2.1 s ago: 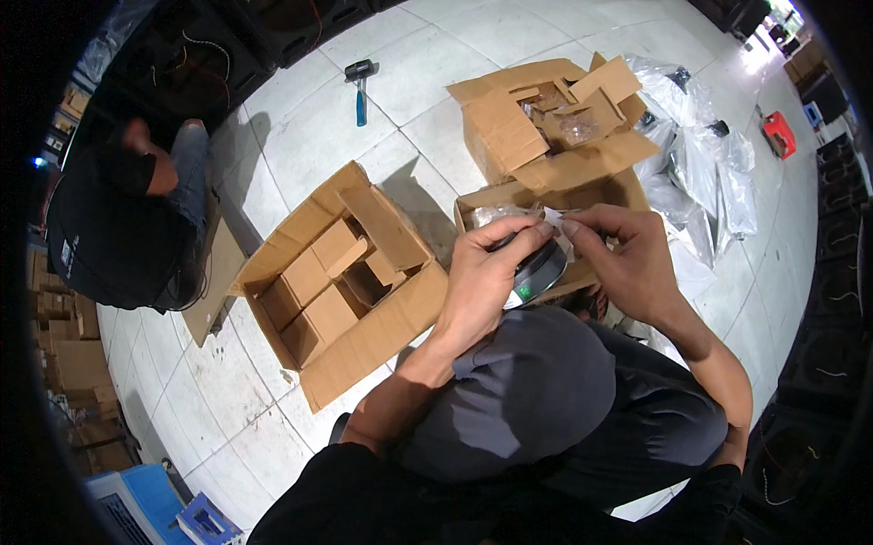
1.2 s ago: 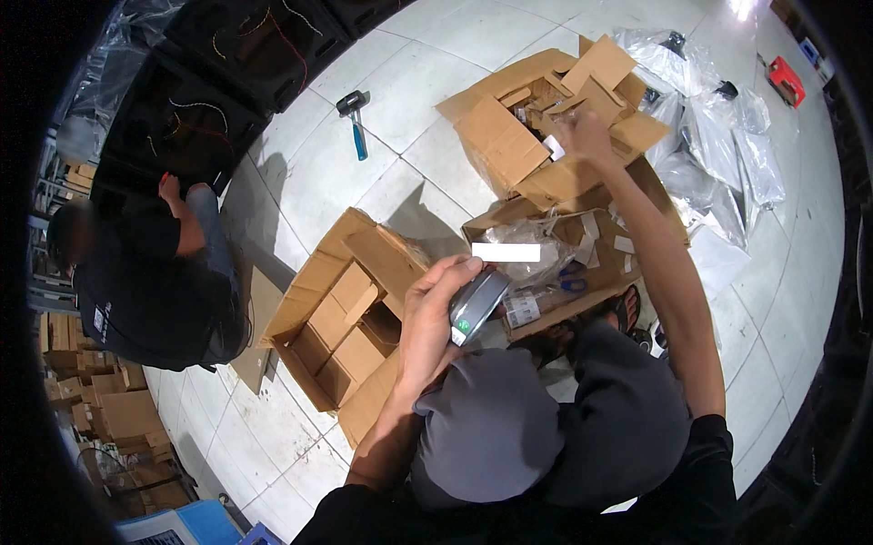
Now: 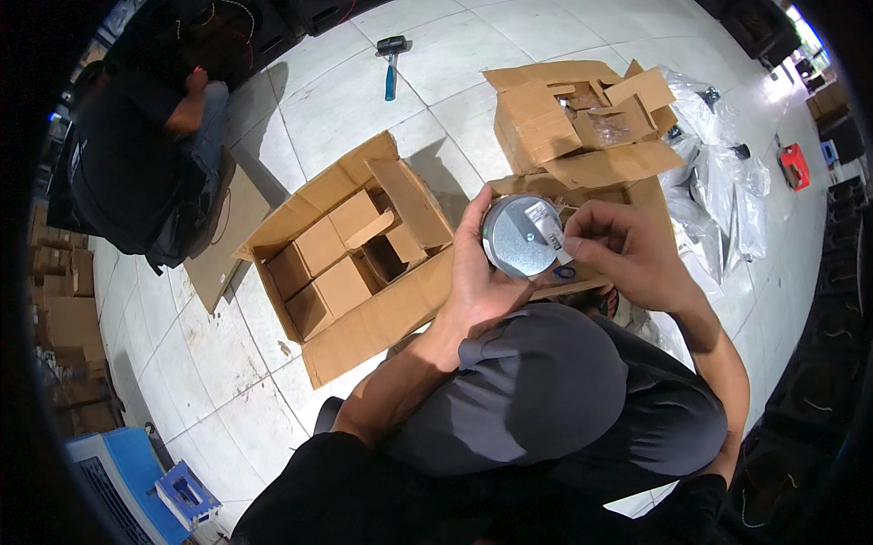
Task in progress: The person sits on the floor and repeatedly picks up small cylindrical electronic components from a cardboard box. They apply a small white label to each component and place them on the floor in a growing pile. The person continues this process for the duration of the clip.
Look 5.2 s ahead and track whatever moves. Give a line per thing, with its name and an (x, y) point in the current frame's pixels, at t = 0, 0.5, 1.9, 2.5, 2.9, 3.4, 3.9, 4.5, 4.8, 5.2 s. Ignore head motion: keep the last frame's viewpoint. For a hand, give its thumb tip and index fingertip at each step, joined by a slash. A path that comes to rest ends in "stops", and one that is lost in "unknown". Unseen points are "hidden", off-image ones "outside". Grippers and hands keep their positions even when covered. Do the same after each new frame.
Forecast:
round black and silver speaker driver: (522, 236) (528, 237) (517, 209) (654, 370) (610, 376) (608, 379) hidden hidden hidden hidden
small brown cardboard box: (389, 248) (389, 248) hidden hidden hidden hidden hidden (398, 245) (330, 225) (543, 54)
left hand: (487, 190)/(527, 196) (498, 195)/(533, 203) (465, 157)/(510, 174) (482, 141)/(538, 157) (497, 160)/(539, 174) (506, 175)/(550, 186) (441, 199)/(453, 200) (384, 259)/(370, 255) (306, 241)/(314, 243) (519, 74)/(527, 82)
right hand: (574, 248)/(571, 247) (549, 245)/(562, 248) (528, 246)/(527, 197) (637, 384)/(666, 369) (597, 377)/(616, 386) (595, 378)/(606, 395) (668, 356)/(666, 359) (670, 247)/(673, 214) (625, 296)/(633, 263) (615, 301)/(621, 277)

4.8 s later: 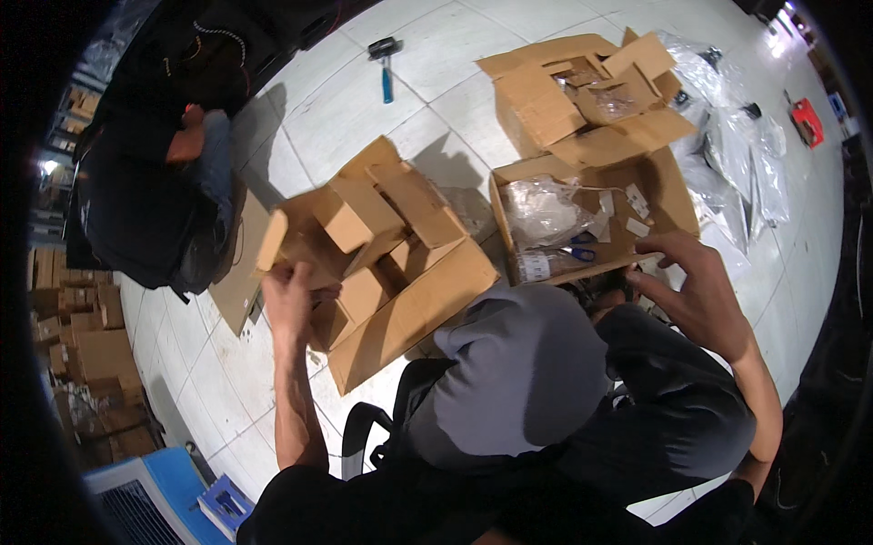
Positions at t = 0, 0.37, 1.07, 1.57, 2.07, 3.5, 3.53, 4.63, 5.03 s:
small brown cardboard box: (334, 237) (529, 33) (574, 65) stops
left hand: (313, 256)/(322, 256) (504, 58)/(515, 65) (519, 124)/(511, 122) (387, 233)/(351, 204) (373, 242)/(350, 225) (375, 247)/(367, 246) (377, 248)/(368, 248) (354, 223)/(348, 229) (379, 231)/(364, 213)
right hand: (637, 283)/(643, 246) (626, 289)/(632, 261) (656, 287)/(656, 258) (650, 274)/(649, 250) (648, 269)/(648, 245) (656, 273)/(654, 248) stops

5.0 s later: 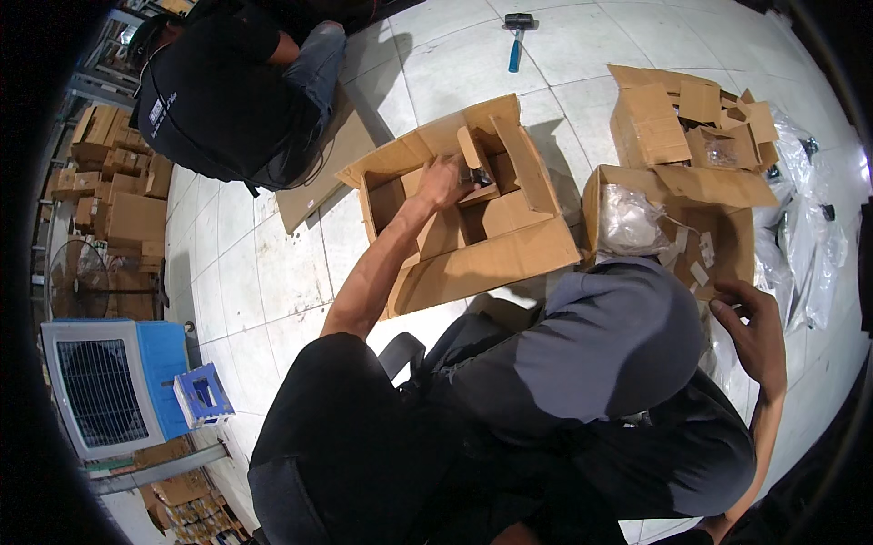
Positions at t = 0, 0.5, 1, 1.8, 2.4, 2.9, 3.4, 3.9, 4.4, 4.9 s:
small brown cardboard box: (469, 172) (465, 171) (471, 169) (511, 158) (511, 158) (486, 165) (472, 169) (471, 163) (463, 165) (465, 153)
clear plastic wrapper: (476, 177) (467, 176) (466, 177) (709, 138) (657, 127) hidden hidden hidden hidden hidden
left hand: (473, 183)/(464, 162) (465, 184)/(455, 173) (461, 182)/(465, 165) (697, 161)/(700, 126) (653, 139)/(637, 106) (570, 112)/(561, 101) (458, 181)/(455, 176) (469, 169)/(465, 165) (457, 176)/(448, 178) (454, 166)/(447, 187)
right hand: (717, 306)/(721, 287) (717, 309)/(721, 290) (715, 308)/(720, 291) (719, 307)/(722, 292) (714, 303)/(717, 291) (716, 311)/(720, 291) (715, 314)/(718, 294) (718, 313)/(721, 295) (723, 314)/(728, 295) (703, 293)/(712, 266)

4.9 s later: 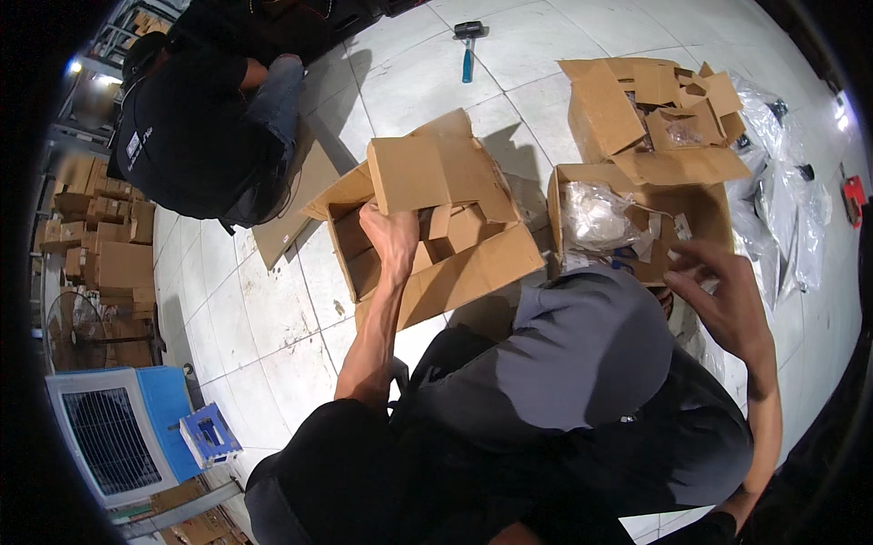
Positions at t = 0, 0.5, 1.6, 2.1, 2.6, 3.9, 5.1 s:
round black and silver speaker driver: hidden hidden (500, 244) (503, 248) (516, 251) (586, 245) (614, 248)
small brown cardboard box: (412, 177) (518, 174) (635, 83) (609, 92) (610, 94) (609, 86) (609, 86)
left hand: (409, 190)/(406, 210) (517, 186)/(509, 172) (473, 228)/(486, 210) (478, 234)/(492, 216) (492, 237)/(507, 220) (581, 196)/(609, 208) (612, 193)/(635, 215)
right hand: (671, 281)/(679, 251) (537, 253)/(581, 118) (651, 97)/(648, 77) (625, 106)/(622, 107) (612, 109)/(622, 119) (690, 205)/(694, 186) (698, 247)/(704, 229)

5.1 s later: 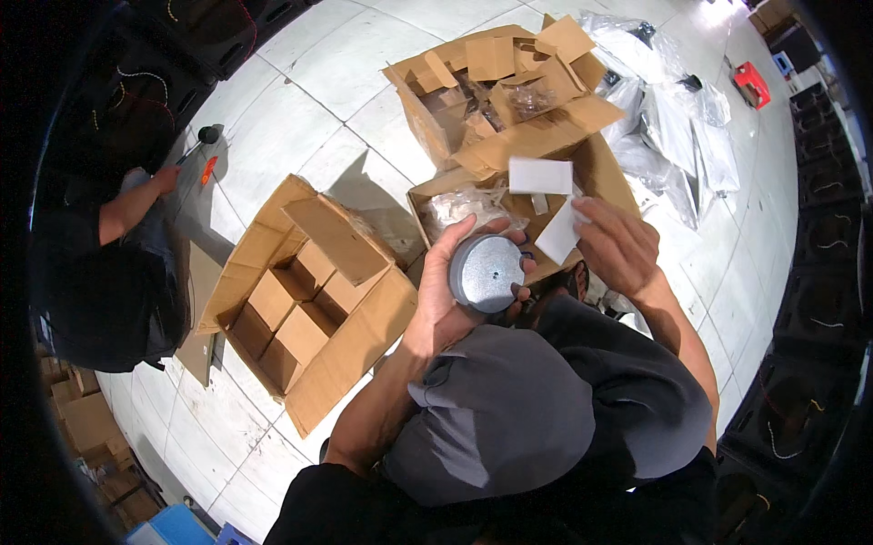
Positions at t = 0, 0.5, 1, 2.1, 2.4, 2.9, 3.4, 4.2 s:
round black and silver speaker driver: (487, 272) (475, 277) (472, 273) (478, 272) (468, 271) (468, 269) (472, 269) (504, 283)
white backing paper piece: (540, 176) (487, 124) stops
white backing paper piece: (561, 232) (565, 199) (566, 186) (521, 118) (482, 116) hidden hidden hidden
white label sheet: hidden hidden hidden hidden hidden (564, 186) (585, 191) (531, 225)
left hand: (464, 215)/(501, 225) (458, 226)/(485, 230) (455, 225)/(480, 232) (457, 223)/(484, 232) (451, 222)/(477, 231) (449, 221)/(473, 228) (451, 220)/(476, 227) (495, 222)/(523, 237)
right hand: (585, 232)/(586, 215) (513, 139)/(519, 116) (540, 208)/(545, 186) (521, 124)/(523, 119) (534, 110)/(537, 104) (570, 198)/(570, 191) (581, 191)/(587, 189) (565, 238)/(526, 222)

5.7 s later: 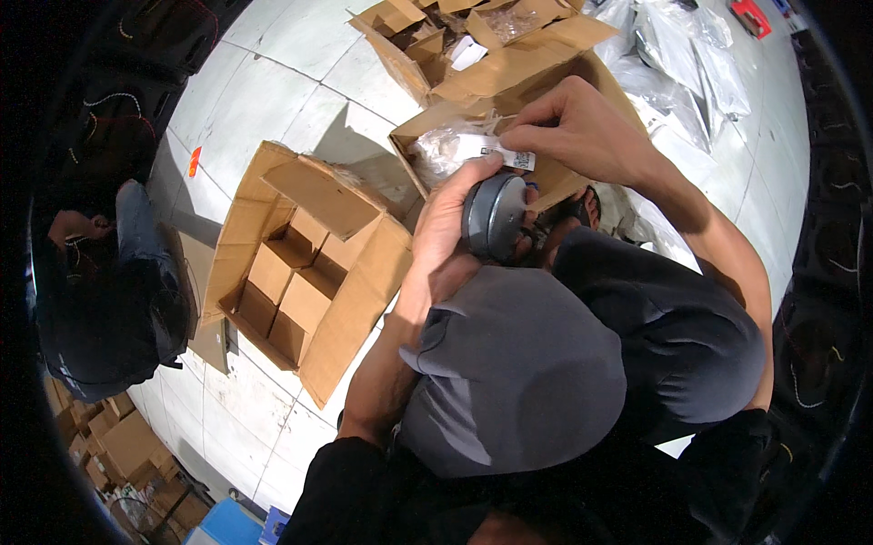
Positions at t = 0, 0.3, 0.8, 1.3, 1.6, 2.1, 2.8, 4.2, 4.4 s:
round black and silver speaker driver: (496, 218) (488, 209) (470, 197) (464, 197) (473, 192) (469, 199) hidden hidden hidden
white label sheet: (488, 150) (479, 143) (443, 139) (432, 141) (445, 140) (437, 141) hidden (446, 138) (457, 142)
small white printed label: (511, 158) (519, 76) (467, 196) (465, 194) (477, 192) (473, 196) hidden hidden hidden
left hand: (492, 154)/(508, 165) (470, 149)/(501, 160) (434, 149)/(472, 144) (426, 150)/(471, 140) (438, 153)/(478, 140) (433, 149)/(471, 142) (392, 183)/(392, 164) (446, 153)/(450, 162) (458, 155)/(459, 163)
right hand: (515, 144)/(516, 137) (535, 95)/(541, 91) (515, 214)/(491, 189) (539, 217)/(497, 182) (509, 251)/(452, 215) (527, 172)/(515, 107) (451, 206)/(432, 181) (647, 304)/(666, 303) (666, 263)/(674, 258)

